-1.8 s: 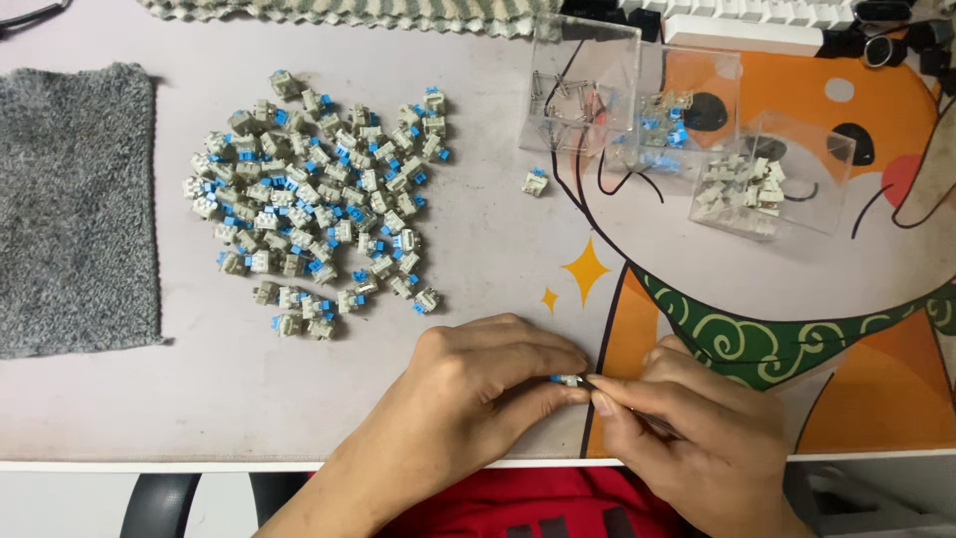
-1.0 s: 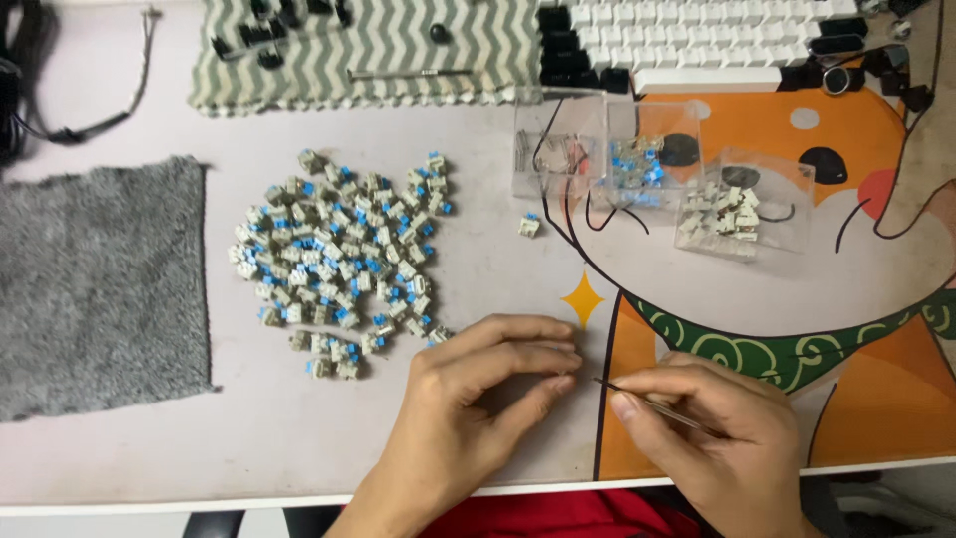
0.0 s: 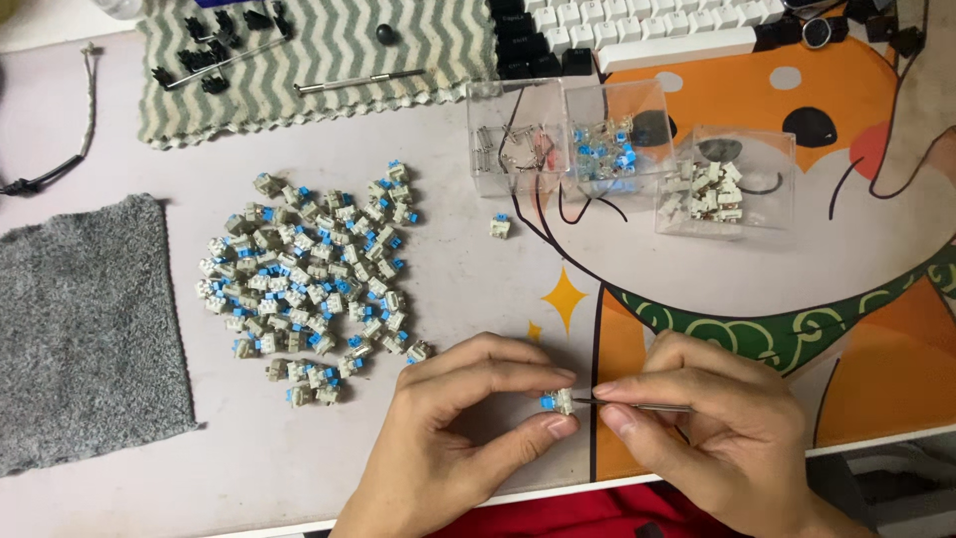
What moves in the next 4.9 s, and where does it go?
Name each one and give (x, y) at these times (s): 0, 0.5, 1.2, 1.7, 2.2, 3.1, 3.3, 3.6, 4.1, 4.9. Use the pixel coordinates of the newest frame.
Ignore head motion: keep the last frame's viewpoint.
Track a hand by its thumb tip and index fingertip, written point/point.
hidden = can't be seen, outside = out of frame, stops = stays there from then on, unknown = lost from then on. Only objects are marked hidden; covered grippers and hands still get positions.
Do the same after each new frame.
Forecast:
small metal screwdriver: (639, 405) (631, 406) (639, 418) (635, 392) (628, 405) (650, 434) (647, 409) (626, 374) (585, 420) (571, 416)
keyboard switch with blue stem: (559, 400) (562, 396) (561, 404) (563, 395) (577, 416) (573, 404) (568, 399) (534, 387) (511, 404) (498, 416)
left hand: (573, 427)/(570, 386) (567, 415)/(583, 381) (573, 425)/(577, 391) (563, 415)/(583, 370) (577, 443)/(580, 401) (574, 425)/(578, 399) (577, 431)/(577, 395) (537, 405)/(542, 354) (517, 416)/(524, 383) (510, 426)/(512, 409)
right hand: (605, 410)/(599, 385) (602, 409)/(600, 387) (602, 408)/(608, 417) (616, 403)/(617, 385) (594, 411)/(592, 392) (596, 405)/(585, 388) (588, 402)/(582, 375) (635, 391)/(602, 331) (556, 420)/(554, 412) (547, 408)/(547, 406)

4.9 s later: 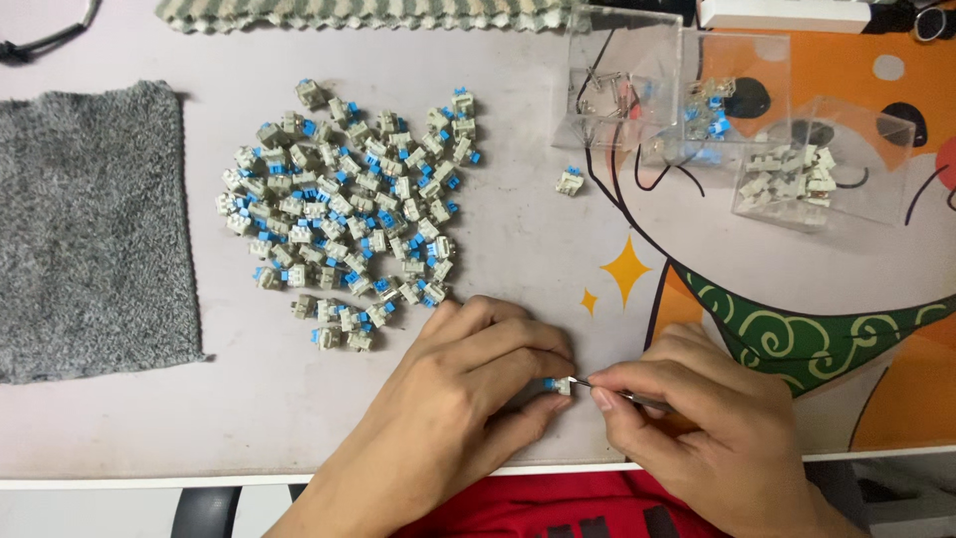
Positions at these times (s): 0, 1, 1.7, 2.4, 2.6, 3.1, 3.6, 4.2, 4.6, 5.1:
small metal screwdriver: (624, 395) (595, 405) (591, 393) (595, 389) (595, 387) (588, 396) stops
right hand: (597, 382)/(599, 381) (604, 416)/(591, 394) (601, 394)/(594, 391) (609, 387)/(594, 383) (609, 388)/(597, 379) (594, 397)/(596, 396) (597, 403)/(597, 401) (589, 402)/(596, 410) (601, 403)/(614, 414) (596, 408)/(596, 398)

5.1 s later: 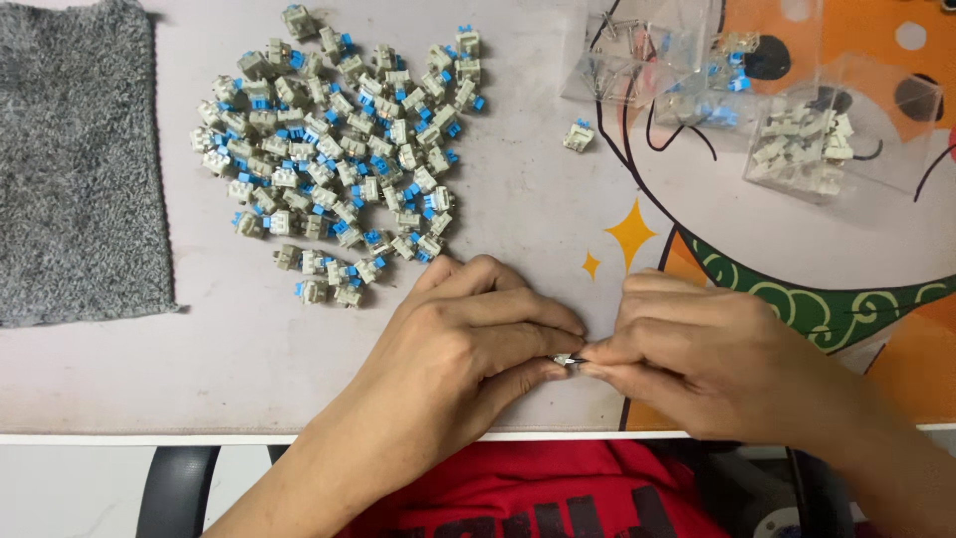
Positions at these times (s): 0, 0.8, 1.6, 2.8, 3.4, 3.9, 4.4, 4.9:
small metal screwdriver: (581, 360) (580, 362) (579, 358) (669, 359) (704, 371) (653, 322) (658, 362) (666, 371)
keyboard switch with blue stem: (563, 359) (562, 364) (561, 358) (609, 354) (611, 357) (575, 340) stops
left hand: (573, 368)/(583, 356) (570, 370)/(584, 359) (570, 369)/(581, 359) (617, 384)/(633, 351) (609, 375)/(618, 354) (582, 358)/(593, 327) (582, 359)/(579, 325) (585, 361)/(585, 324)
right hand: (591, 373)/(592, 363) (594, 373)/(591, 368) (582, 369)/(597, 370) (637, 357)/(614, 317) (621, 369)/(616, 355) (674, 341)/(638, 285) (633, 357)/(614, 343) (617, 362)/(599, 328)

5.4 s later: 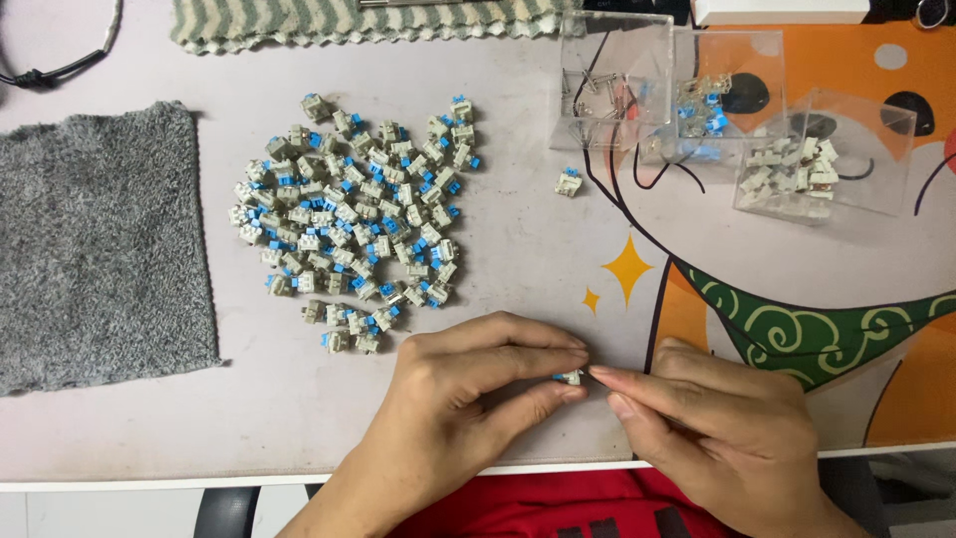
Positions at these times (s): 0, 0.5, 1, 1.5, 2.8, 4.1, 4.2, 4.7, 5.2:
small metal screwdriver: (635, 399) (644, 407) (670, 390) (666, 400) (596, 393) (600, 390) (600, 391) (597, 399) (611, 402)
keyboard switch with blue stem: (569, 378) (571, 382) (569, 373) (567, 376) (570, 387) (568, 392) (568, 393) stops
left hand: (577, 395)/(590, 365) (575, 396)/(589, 373) (574, 388)/(585, 365) (582, 403)/(578, 327) (586, 407)/(591, 379) (581, 409)/(591, 389) (583, 409)/(592, 391) (578, 406)/(586, 383) (582, 418)/(593, 396)
right hand: (615, 396)/(597, 361) (620, 401)/(594, 376) (638, 384)/(617, 366) (622, 403)/(619, 389) (606, 401)/(613, 399) (607, 391)/(611, 391) (607, 386)/(611, 389) (602, 401)/(608, 403) (619, 407)/(615, 414)

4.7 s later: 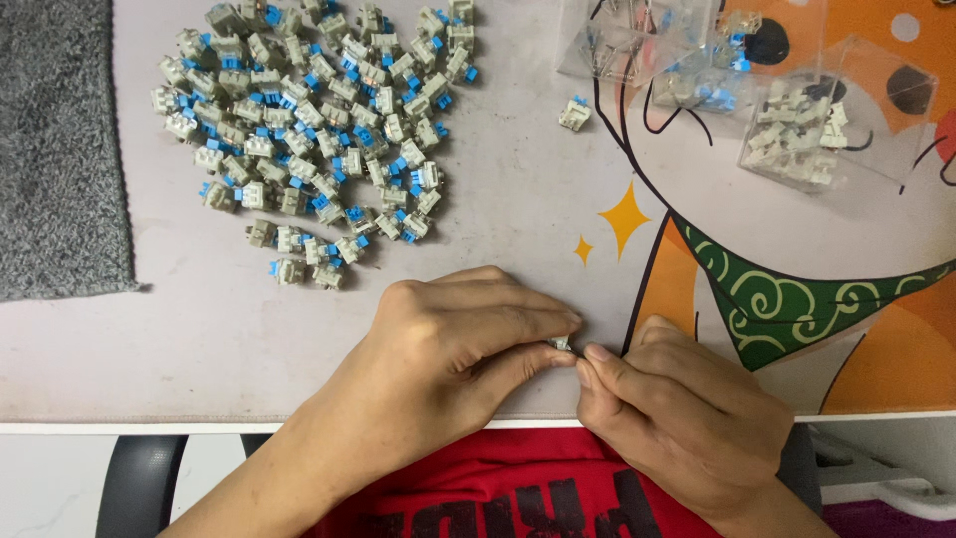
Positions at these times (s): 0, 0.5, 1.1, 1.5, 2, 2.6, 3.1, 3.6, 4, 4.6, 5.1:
small metal screwdriver: (578, 353) (591, 357) (649, 372) (575, 342) (580, 352) (621, 316) (682, 272) (691, 287) (693, 315) (659, 326) (687, 293)
keyboard switch with blue stem: (559, 342) (559, 348) (570, 364) (555, 353) (552, 357) (565, 315) (617, 301) (613, 289) (604, 304) (585, 293) (591, 277)
left hand: (566, 354)/(575, 331) (573, 366)/(582, 345) (582, 388)/(597, 368) (565, 370)/(578, 352) (572, 387)/(585, 355) (584, 343)/(589, 310) (659, 351)/(671, 294) (635, 321)/(662, 281) (610, 322)/(636, 301) (582, 300)/(587, 295) (595, 291)/(621, 257)
right hand: (583, 355)/(590, 357) (598, 362)/(594, 370) (598, 370)/(596, 401) (588, 355)/(589, 421) (596, 367)/(602, 375) (639, 333)/(624, 301) (629, 303)/(610, 264) (619, 309)/(613, 264) (604, 323)/(611, 293) (589, 303)/(599, 284) (613, 299)/(614, 256)

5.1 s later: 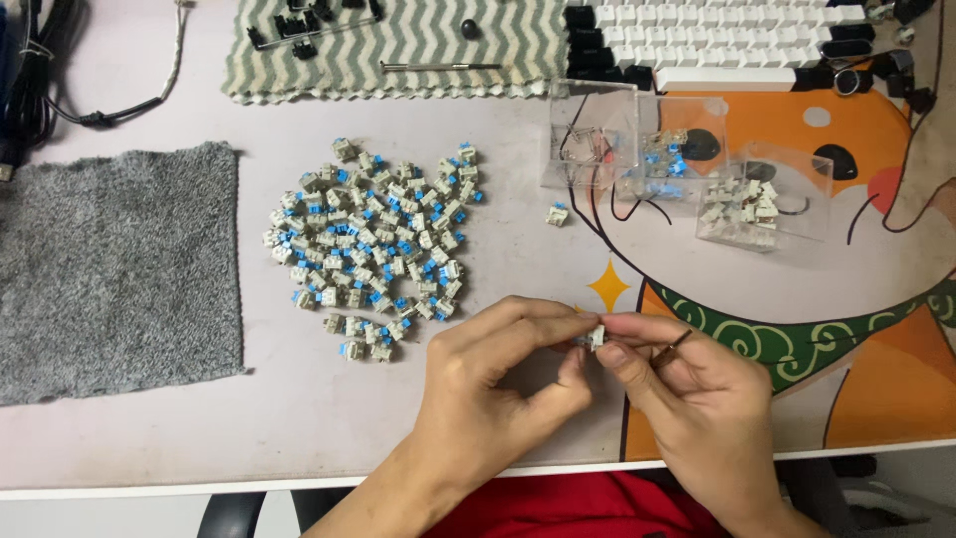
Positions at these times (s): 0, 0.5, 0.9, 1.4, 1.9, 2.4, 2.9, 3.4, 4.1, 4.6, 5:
small metal screwdriver: (671, 347) (685, 325) (780, 216) (838, 210) (899, 203) outside (674, 327) (811, 64) (838, 101) (720, 297) (666, 383)
keyboard switch with blue stem: (586, 339) (577, 327) (575, 315) (576, 314) (578, 317) (581, 319) (598, 327) (710, 105) hidden hidden hidden
white switch bottom housing: (597, 336) (618, 324) (685, 208) (632, 111) (846, 111) hidden hidden hidden hidden hidden hidden
keyboard switch with blue stem: (557, 214) (557, 214) (557, 214) (557, 214) (557, 214) (557, 214) (557, 214) (557, 214) (557, 214) (599, 260) (565, 342)
left hand: (583, 350)/(597, 323) (577, 340)/(592, 317) (574, 329)/(593, 302) (563, 336)/(595, 303) (568, 330)/(592, 301) (581, 330)/(582, 286) (595, 346)/(603, 295) (590, 338)/(610, 303) (569, 260)/(555, 213) (597, 281)/(602, 248) (586, 368)/(573, 312)
right hand: (611, 356)/(608, 321) (629, 341)/(618, 315) (689, 228)/(682, 200) (650, 124)/(641, 96) (845, 130)/(854, 96) (857, 197)/(861, 157) (601, 342)/(602, 325) (727, 86)/(707, 96) (775, 125)/(758, 105) (713, 312)/(667, 283) (617, 370)/(595, 349)

